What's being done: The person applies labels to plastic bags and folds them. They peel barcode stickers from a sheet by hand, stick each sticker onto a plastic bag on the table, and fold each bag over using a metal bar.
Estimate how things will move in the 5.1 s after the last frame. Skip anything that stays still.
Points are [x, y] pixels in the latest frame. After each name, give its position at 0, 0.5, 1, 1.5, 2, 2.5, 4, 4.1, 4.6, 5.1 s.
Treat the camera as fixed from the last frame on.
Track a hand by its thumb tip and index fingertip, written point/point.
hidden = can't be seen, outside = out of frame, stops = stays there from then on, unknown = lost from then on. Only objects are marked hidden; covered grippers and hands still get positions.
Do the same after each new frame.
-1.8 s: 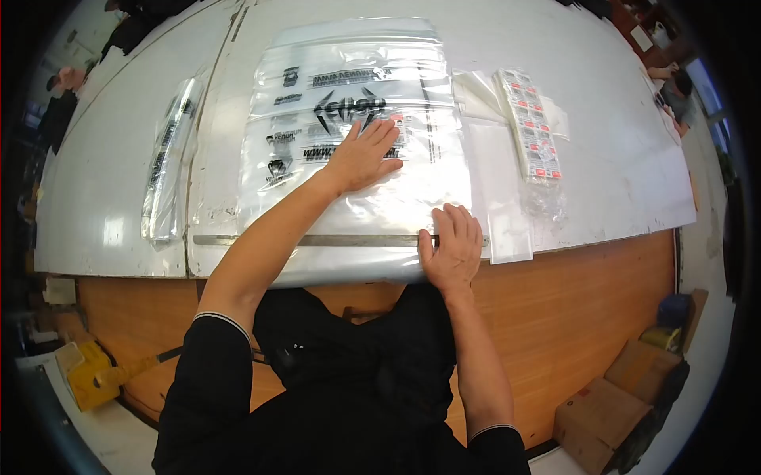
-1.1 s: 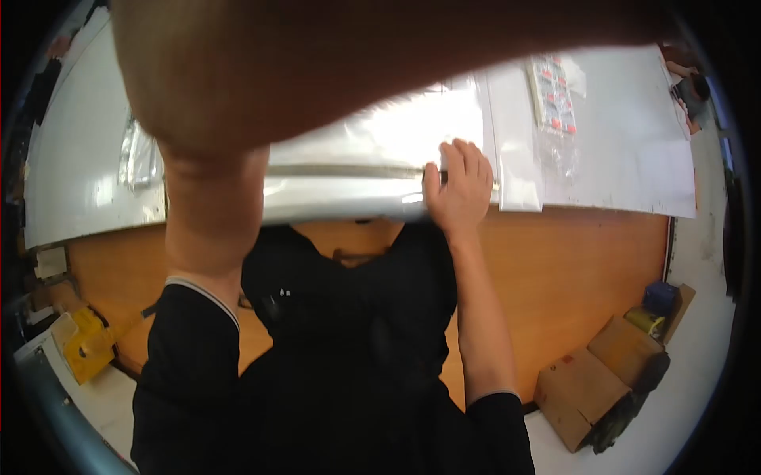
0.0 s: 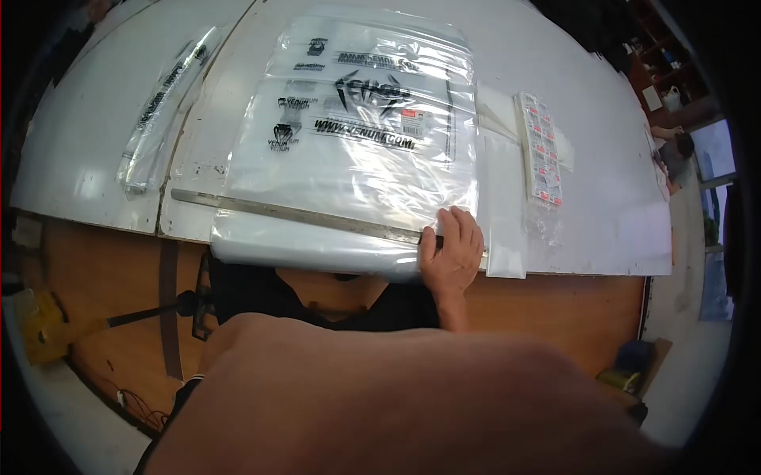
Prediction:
right hand: [430, 231]/[446, 214] [431, 230]/[446, 212] [433, 228]/[446, 210] [432, 229]/[444, 212] [432, 230]/[444, 215] [434, 231]/[448, 212] [438, 61]/[443, 67] [439, 64]/[443, 68] [410, 127]/[411, 91] [413, 136]/[407, 109]

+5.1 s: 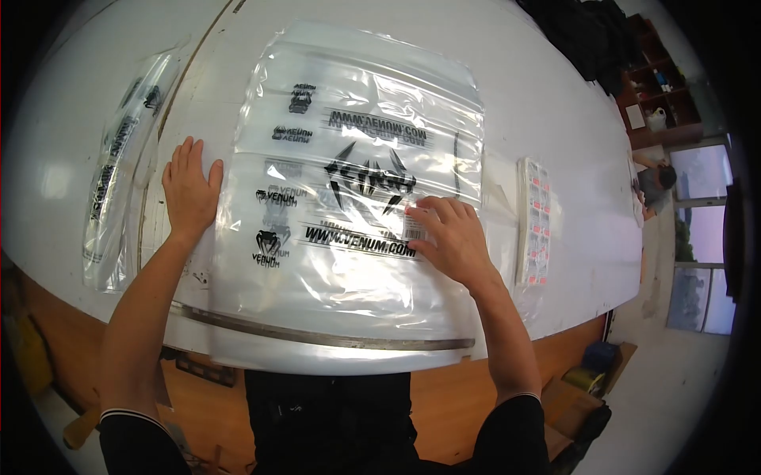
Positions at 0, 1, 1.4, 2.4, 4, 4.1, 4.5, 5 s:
clear printed Venum plastic bag: [357, 208] [349, 187] [356, 186] [360, 197] [361, 194] [360, 194] [355, 185] [357, 218]
right hand: [416, 244]/[414, 215] [284, 61]/[292, 39] [310, 40]/[323, 43] [449, 65]/[456, 68] [458, 67]/[463, 69] [458, 64]/[466, 64] [456, 67]/[458, 65] [444, 254]/[448, 254]

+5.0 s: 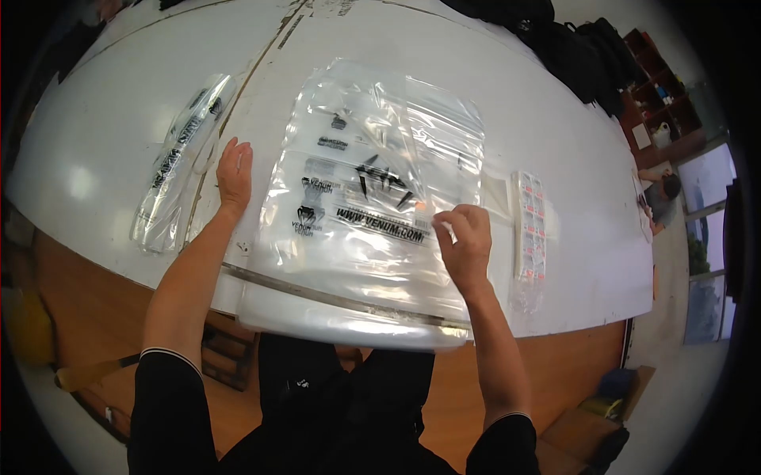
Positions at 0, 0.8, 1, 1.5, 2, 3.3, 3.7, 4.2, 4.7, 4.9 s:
clear printed Venum plastic bag: [375, 196] [376, 251] [377, 263] [368, 276] [371, 267] [357, 292] [355, 301] [356, 308] [361, 320] [361, 320]
left hand: [249, 152]/[242, 141] [307, 255]/[268, 219] [285, 272]/[287, 260] [271, 309]/[263, 308] [264, 307]/[255, 296] [243, 327]/[235, 312] [248, 335]/[237, 318] [251, 339]/[242, 319] [224, 323]/[226, 310] [228, 276]/[230, 261]
right hand: [439, 223]/[441, 219] [409, 377]/[404, 369] [429, 377]/[428, 371] [449, 368]/[456, 373] [456, 362]/[453, 360] [440, 386]/[435, 381] [444, 383]/[440, 378] [449, 381]/[445, 377] [474, 366]/[474, 355] [480, 333]/[481, 319]

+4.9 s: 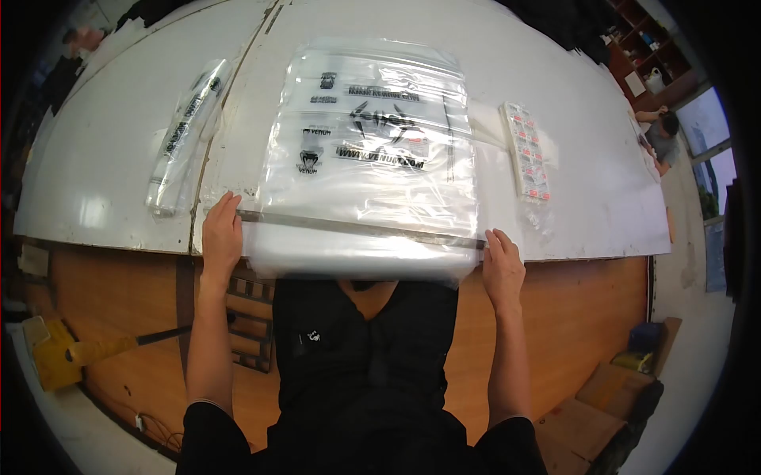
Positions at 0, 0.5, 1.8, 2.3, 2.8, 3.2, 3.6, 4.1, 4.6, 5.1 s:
long flat metal bar: [351, 228] [355, 247] [387, 240] stops
plastic-wrapped pack of barcode stickers: [527, 154] [527, 154] [527, 154] [527, 154] [527, 154] [530, 153] [535, 148] [538, 143] [545, 149] [541, 149]
blank white sticker backing sheet: [499, 202] [499, 202] [499, 202] [499, 202] [499, 202] [504, 220] [505, 223] [536, 198] [539, 176] [536, 178]
left hand: [236, 216]/[237, 200] [236, 236]/[237, 233] [310, 235]/[316, 221] [364, 307]/[369, 300] [479, 227]/[487, 223] [498, 187]/[499, 188] [497, 183]/[504, 172] [511, 165]/[519, 157] [522, 143]/[522, 143] [515, 142]/[504, 139]
right hand: [491, 248]/[489, 233] [491, 257]/[490, 257] [526, 243]/[530, 236] [518, 257]/[529, 253] [543, 237]/[556, 223] [569, 199]/[568, 196] [591, 159]/[589, 156] [597, 144]/[593, 141] [595, 145]/[591, 142] [594, 149]/[589, 147]

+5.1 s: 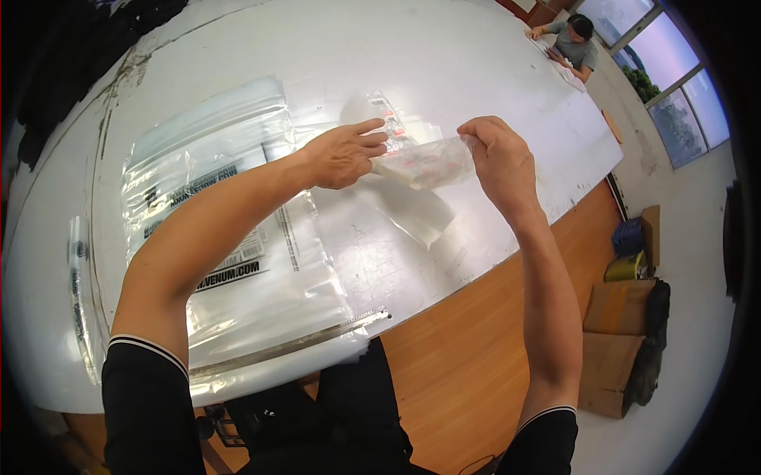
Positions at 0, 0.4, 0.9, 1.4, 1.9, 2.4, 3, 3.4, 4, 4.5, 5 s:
plastic-wrapped pack of barcode stickers: [407, 152] [407, 153] [401, 146] [398, 139] [396, 138] [395, 139] [392, 162] stops
blank white sticker backing sheet: [407, 202] [408, 203] [405, 205] [379, 191] [366, 169] [357, 143] [336, 147] stops
left hand: [362, 167]/[348, 170] [363, 168]/[350, 168] [351, 175]/[344, 171] [348, 166]/[343, 168] [351, 190]/[348, 177] [365, 173]/[361, 158] [410, 243]/[395, 230] [430, 260]/[423, 242] [418, 243]/[417, 240] [411, 253]/[409, 246] [421, 248]/[410, 237]
right hand: [472, 134]/[465, 133] [473, 139]/[466, 136] [478, 120]/[470, 118] [475, 105]/[466, 103] [474, 107]/[467, 104] [477, 107]/[471, 103] [451, 215]/[453, 206] [442, 246]/[438, 251] [433, 238]/[433, 234] [432, 253]/[439, 239] [436, 246]/[442, 235]

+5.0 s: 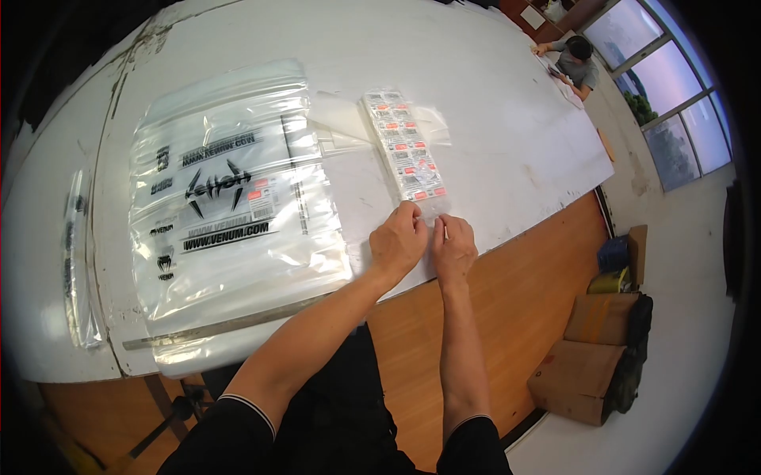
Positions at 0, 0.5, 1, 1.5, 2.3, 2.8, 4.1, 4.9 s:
left hand: [425, 222]/[415, 212] [426, 245]/[416, 223] [436, 243]/[423, 231] [439, 235]/[421, 233] [411, 238]/[409, 231] [424, 215]/[418, 213] [421, 239]/[415, 236] [419, 236]/[413, 233]
right hand: [437, 225]/[444, 214] [450, 225]/[450, 220] [441, 224]/[446, 204] [452, 214]/[453, 206] [456, 222]/[457, 205] [454, 224]/[451, 212] [431, 207]/[431, 199] [434, 219]/[434, 211]

